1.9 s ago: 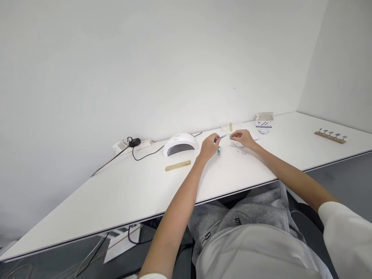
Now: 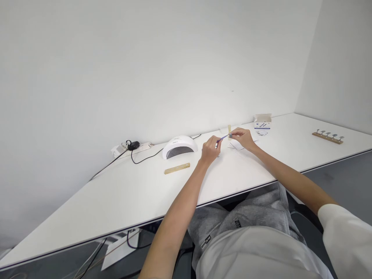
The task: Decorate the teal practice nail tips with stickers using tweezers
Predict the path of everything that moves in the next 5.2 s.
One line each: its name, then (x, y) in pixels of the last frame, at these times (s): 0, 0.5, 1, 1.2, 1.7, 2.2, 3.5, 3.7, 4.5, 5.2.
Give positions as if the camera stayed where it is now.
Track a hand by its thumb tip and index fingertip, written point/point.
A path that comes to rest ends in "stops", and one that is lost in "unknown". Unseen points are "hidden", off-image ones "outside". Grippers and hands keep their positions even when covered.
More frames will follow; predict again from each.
purple tweezers: (223, 138) (223, 138) (223, 138) (223, 138) (223, 138) (223, 138) (222, 138) (217, 136) (208, 134) (211, 135)
teal nail tip on small stand: (230, 136) (231, 136) (231, 136) (231, 136) (230, 136) (231, 135) (233, 133) (232, 134) (226, 143) (227, 143)
left hand: (220, 140)/(221, 142) (221, 140)/(221, 142) (221, 140)/(221, 143) (221, 140)/(221, 142) (221, 140)/(221, 143) (221, 140)/(221, 143) (221, 140)/(222, 142) (218, 136)/(218, 138) (207, 127)/(204, 130) (214, 131)/(208, 132)
right hand: (229, 135)/(230, 136) (229, 135)/(230, 135) (229, 136)/(230, 135) (229, 136)/(230, 135) (229, 136)/(230, 136) (229, 136)/(230, 135) (231, 133)/(232, 133) (231, 134)/(231, 133) (226, 144)/(226, 145) (226, 144)/(227, 145)

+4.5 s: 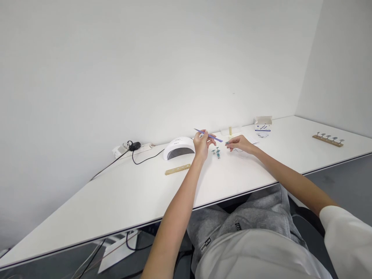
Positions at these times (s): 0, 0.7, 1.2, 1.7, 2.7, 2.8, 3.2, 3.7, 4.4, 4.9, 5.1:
left hand: (208, 128)/(205, 132) (215, 132)/(209, 133) (215, 134)/(210, 133) (213, 133)/(207, 133) (216, 133)/(210, 134) (216, 133)/(210, 134) (218, 134)/(213, 135) (208, 131)/(203, 132) (212, 131)/(207, 132) (215, 132)/(210, 133) (215, 133)/(211, 133)

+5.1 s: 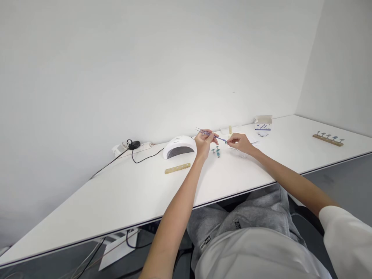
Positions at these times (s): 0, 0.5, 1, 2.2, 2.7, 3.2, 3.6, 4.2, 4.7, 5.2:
purple tweezers: (212, 135) (212, 136) (208, 134) (209, 134) (211, 134) (209, 134) (211, 134) (213, 136) (200, 132) (196, 132)
teal nail tip on small stand: (227, 143) (227, 143) (227, 143) (228, 141) (228, 141) (228, 140) (228, 142) (228, 143) (226, 148) (221, 165)
left hand: (216, 132)/(211, 133) (218, 133)/(213, 133) (212, 131)/(207, 132) (213, 130)/(208, 132) (216, 131)/(211, 132) (214, 130)/(209, 132) (216, 132)/(211, 133) (219, 132)/(214, 134) (203, 128)/(199, 130) (198, 127)/(194, 130)
right hand: (228, 143)/(227, 143) (229, 144)/(227, 145) (225, 144)/(226, 144) (227, 142)/(227, 141) (227, 142)/(228, 141) (227, 141)/(228, 141) (228, 143)/(228, 143) (229, 144)/(228, 144) (225, 150)/(226, 149) (220, 168)/(220, 166)

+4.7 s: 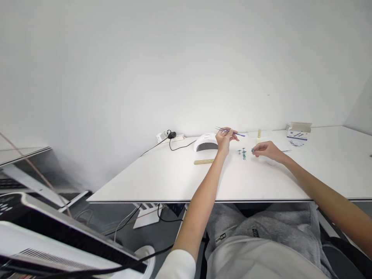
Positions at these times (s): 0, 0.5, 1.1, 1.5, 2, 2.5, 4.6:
teal nail tip on small stand: (253, 151) (246, 167) (243, 171) stops
right hand: (253, 153)/(254, 152) (246, 170)/(245, 168) (244, 176)/(243, 172) (245, 176)/(243, 173) (253, 173)/(247, 169) (272, 135)/(273, 136) (293, 130)/(291, 133)

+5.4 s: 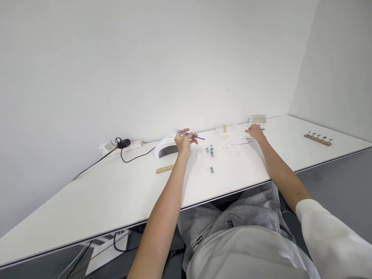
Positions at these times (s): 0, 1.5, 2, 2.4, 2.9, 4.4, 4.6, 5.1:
purple tweezers: (190, 135) (197, 138) (201, 135) (210, 140) stops
white nail sticker sheet: hidden (222, 141) (214, 138) (217, 135) stops
left hand: (193, 133)/(188, 129) (203, 130)/(202, 133) (207, 132)/(204, 134) (211, 138)/(210, 140) (211, 139)/(209, 142) stops

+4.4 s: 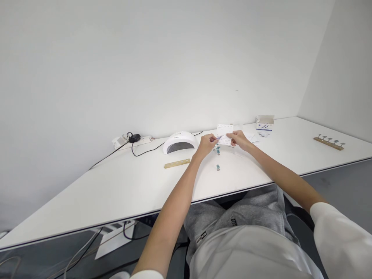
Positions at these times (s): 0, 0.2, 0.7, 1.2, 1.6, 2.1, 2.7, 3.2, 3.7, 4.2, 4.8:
white nail sticker sheet: (225, 135) (225, 135) (225, 135) (225, 135) (225, 135) (225, 135) (225, 135) (225, 134) (225, 134) (236, 135) (239, 138)
right hand: (224, 134)/(230, 138) (225, 134)/(230, 138) (224, 134)/(230, 138) (224, 134)/(230, 138) (225, 134)/(230, 138) (224, 134)/(231, 138) (226, 134)/(232, 137) (223, 133)/(230, 139) (224, 133)/(230, 139) (237, 136)/(242, 135) (225, 164)/(222, 161)

